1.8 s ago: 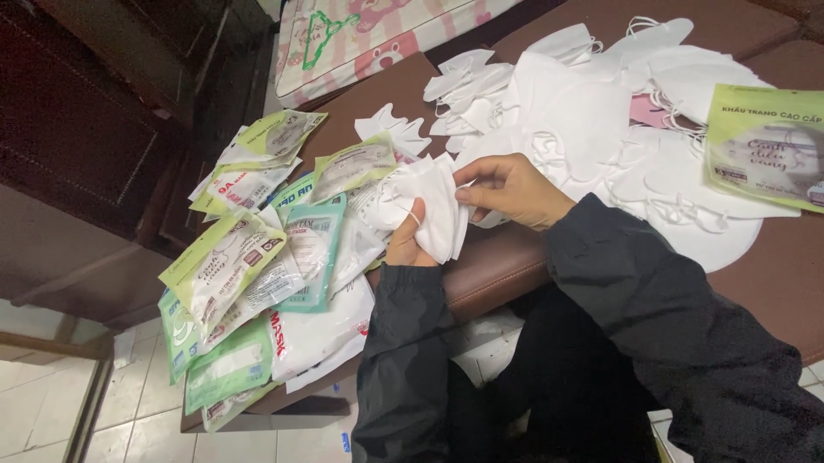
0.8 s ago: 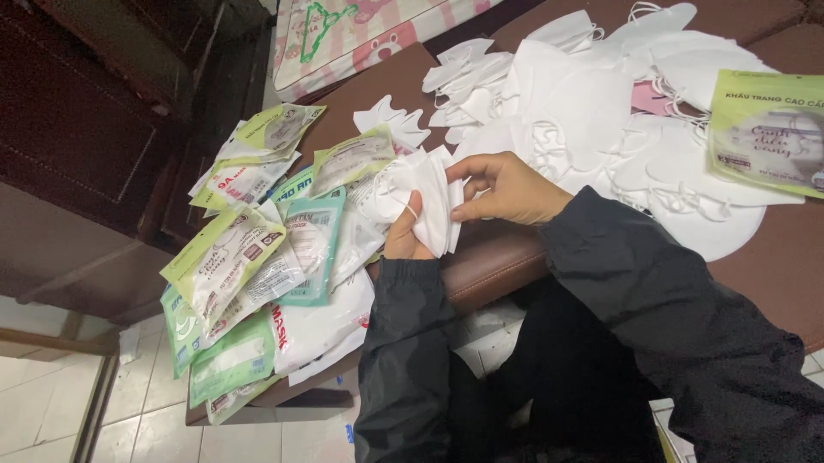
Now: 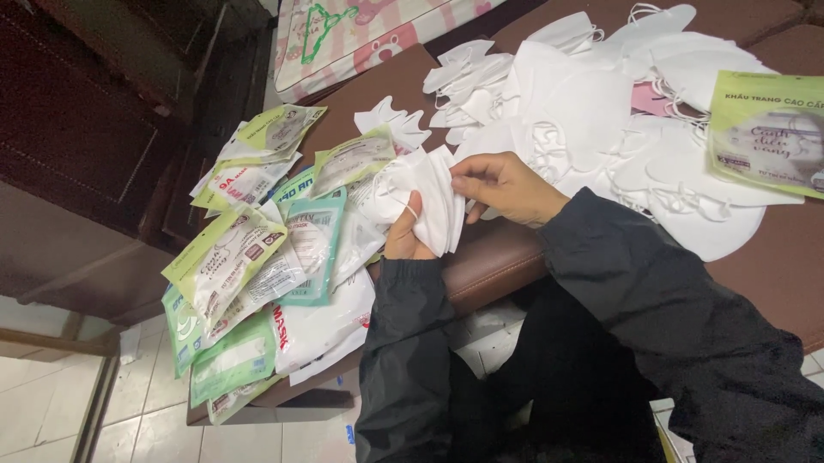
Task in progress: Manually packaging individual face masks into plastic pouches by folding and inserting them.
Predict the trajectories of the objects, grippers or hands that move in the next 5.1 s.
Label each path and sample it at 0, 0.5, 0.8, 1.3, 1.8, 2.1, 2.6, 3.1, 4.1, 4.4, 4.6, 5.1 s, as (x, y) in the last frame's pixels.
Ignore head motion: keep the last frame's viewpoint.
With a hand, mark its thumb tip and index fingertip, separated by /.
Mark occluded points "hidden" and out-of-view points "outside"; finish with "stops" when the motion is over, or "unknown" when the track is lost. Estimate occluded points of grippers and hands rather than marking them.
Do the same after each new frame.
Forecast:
stack of white face masks: (421, 198) (424, 197) (423, 199) (423, 199) (422, 199) (422, 200) (421, 198) (422, 198) (436, 204) (445, 200) stops
left hand: (420, 187)/(431, 172) (423, 185)/(430, 168) (422, 182)/(432, 164) (423, 183)/(431, 163) (422, 187)/(429, 167) (422, 184)/(433, 163) (422, 186)/(433, 165) (427, 181)/(442, 160) (451, 221)/(423, 205) (451, 212)/(430, 186) (459, 227)/(427, 187) (446, 217)/(435, 200)
right hand: (450, 186)/(441, 181) (456, 186)/(447, 159) (452, 179)/(443, 174) (452, 175)/(438, 163) (451, 191)/(441, 170) (449, 187)/(438, 167) (453, 194)/(440, 171) (459, 194)/(444, 167) (475, 222)/(459, 187) (465, 213)/(458, 195) (470, 219)/(464, 201) (468, 225)/(461, 202)

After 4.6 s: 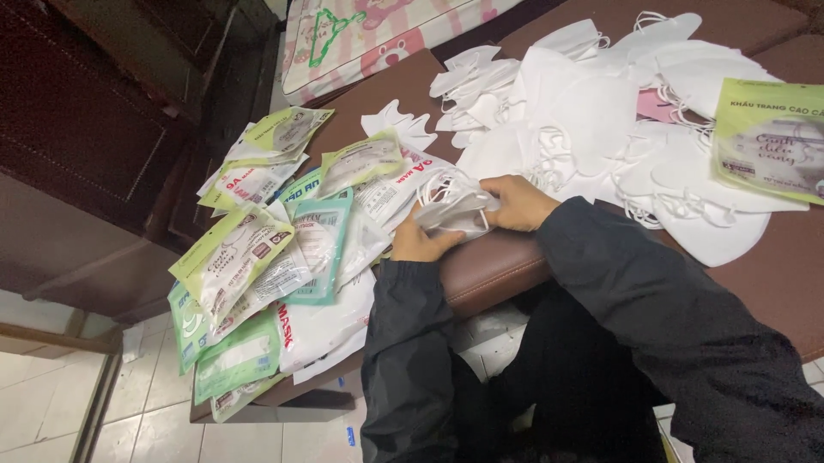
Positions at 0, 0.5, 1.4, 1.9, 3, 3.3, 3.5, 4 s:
stack of white face masks: (455, 206) (453, 205) (425, 192) (424, 198) (433, 203) (437, 207) stops
left hand: (464, 229)/(433, 189) (451, 218)/(440, 201) (449, 199)/(404, 177) (422, 192)/(412, 184) (427, 200)/(413, 179) (434, 199)/(422, 174) (430, 199)/(420, 174) (424, 198)/(419, 171)
right hand: (475, 220)/(469, 203) (472, 226)/(466, 204) (466, 203)/(466, 176) (469, 178)/(467, 160) (470, 180)/(461, 167) (472, 170)/(463, 159) (470, 170)/(459, 156) (471, 192)/(457, 174)

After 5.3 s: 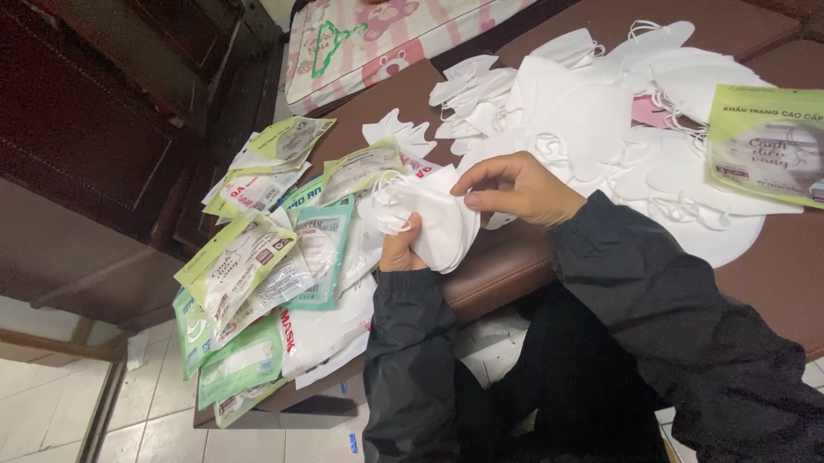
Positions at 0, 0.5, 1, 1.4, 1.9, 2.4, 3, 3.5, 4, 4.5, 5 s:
stack of white face masks: (429, 215) (426, 216) (428, 216) (426, 218) (427, 219) (428, 198) (426, 198) (436, 198) (466, 179) (624, 128) outside
left hand: (423, 204)/(419, 178) (420, 207)/(416, 181) (427, 201)/(420, 171) (423, 206)/(416, 178) (422, 207)/(415, 181) (457, 216)/(436, 194) (456, 226)/(432, 196) (465, 225)/(432, 237) (447, 211)/(432, 201) (438, 206)/(430, 202) (451, 214)/(449, 206)
right hand: (465, 203)/(455, 190) (463, 221)/(452, 191) (461, 208)/(442, 158) (460, 211)/(434, 187) (462, 205)/(445, 198) (475, 208)/(459, 167) (468, 204)/(465, 177) (466, 236)/(463, 215) (485, 207)/(487, 199) (659, 121)/(714, 72) outside

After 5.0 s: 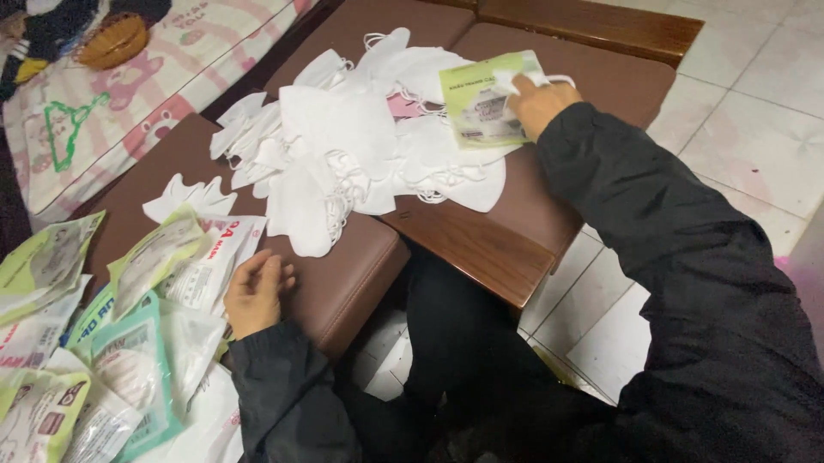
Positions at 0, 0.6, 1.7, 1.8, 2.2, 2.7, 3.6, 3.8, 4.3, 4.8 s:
stack of white face masks: (530, 87) (520, 97) (364, 216) (359, 213) (337, 229) (346, 223) (324, 251) (337, 253) (339, 242) (311, 262)
light green plastic mask pouch: (493, 99) (497, 91) (304, 234) (284, 232) (231, 212) (252, 257) (251, 258) (256, 252) (273, 246) (307, 241)
left hand: (276, 260)/(271, 253) (282, 258)/(273, 251) (235, 270)/(238, 260) (218, 279)/(221, 272) (245, 272)/(240, 259) (291, 275)/(284, 255) (291, 250)/(283, 238) (308, 250)/(299, 237) (330, 251)/(323, 236) (357, 258)/(354, 242)
right hand: (532, 112)/(524, 109) (509, 139)/(504, 123) (337, 208)/(342, 198) (346, 202)/(349, 189) (344, 207)/(345, 178) (351, 198)/(346, 184) (330, 228)/(316, 214) (332, 231)/(320, 220) (333, 217)/(328, 211) (340, 249)/(350, 254)

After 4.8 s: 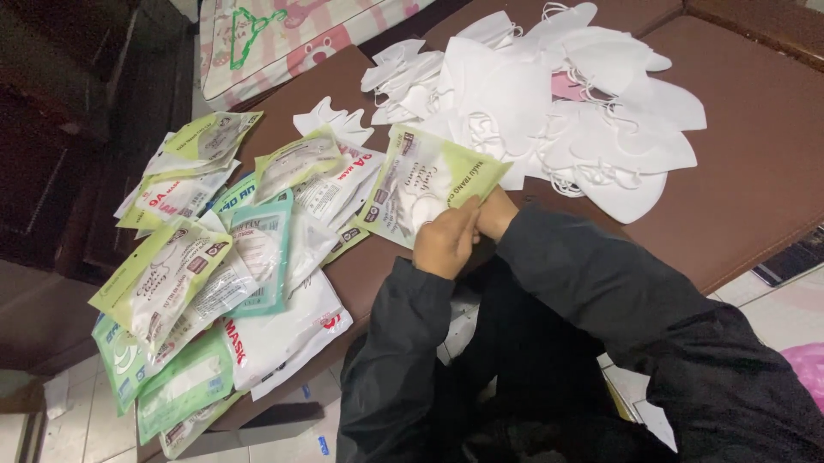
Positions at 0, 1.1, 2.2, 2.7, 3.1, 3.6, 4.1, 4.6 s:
stack of white face masks: (431, 206) (443, 189) (462, 227) (431, 187) (304, 193) (287, 201) stops
light green plastic mask pouch: (431, 186) (453, 186) (459, 206) (426, 165) (299, 177) (286, 189) stops
left hand: (474, 218)/(477, 202) (432, 210)/(447, 184) (379, 198)/(374, 192) (381, 199)/(362, 195) (301, 235)/(255, 244) (368, 205)/(357, 195) (405, 201)/(397, 193) (407, 191)/(398, 189)
right hand: (458, 204)/(463, 213) (455, 191)/(450, 187) (473, 175)/(472, 146) (437, 197)/(437, 176) (307, 195)/(319, 180) (445, 182)/(446, 154) (457, 169)/(452, 166) (459, 160)/(467, 148)

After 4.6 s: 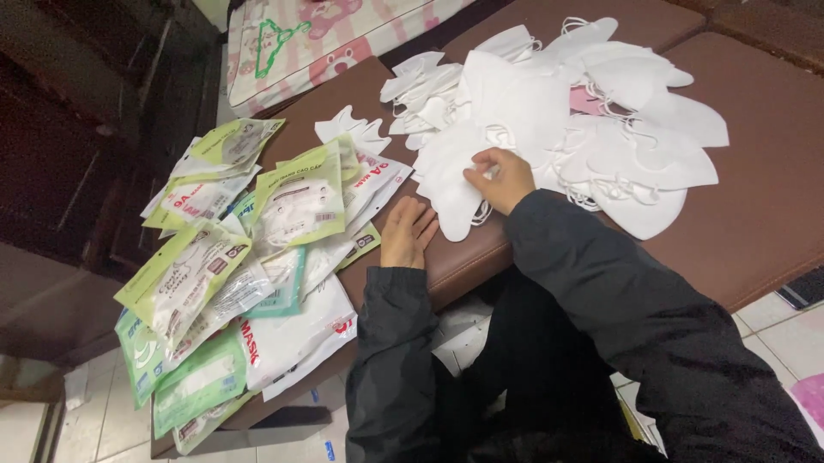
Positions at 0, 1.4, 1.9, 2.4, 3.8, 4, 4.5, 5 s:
small bunch of white face masks: (451, 186) (418, 207) (396, 208) (404, 209) (401, 203) (396, 180) (399, 167) (403, 181)
white folded face mask: (453, 174) (428, 186) (448, 161) (447, 155) (454, 163) (454, 163) (456, 145) (424, 156)
left hand: (414, 202)/(405, 200) (389, 195)/(386, 189) (377, 204)/(374, 194) (382, 218)/(337, 202) (386, 207)/(384, 198) (379, 176)/(376, 169) (377, 169)/(377, 161) (392, 166)/(394, 173)
right hand: (466, 173)/(474, 162) (454, 173)/(461, 176) (471, 136)/(474, 143) (457, 182)/(457, 170) (487, 150)/(488, 148) (468, 146)/(485, 144) (476, 143)/(483, 138) (443, 156)/(448, 157)

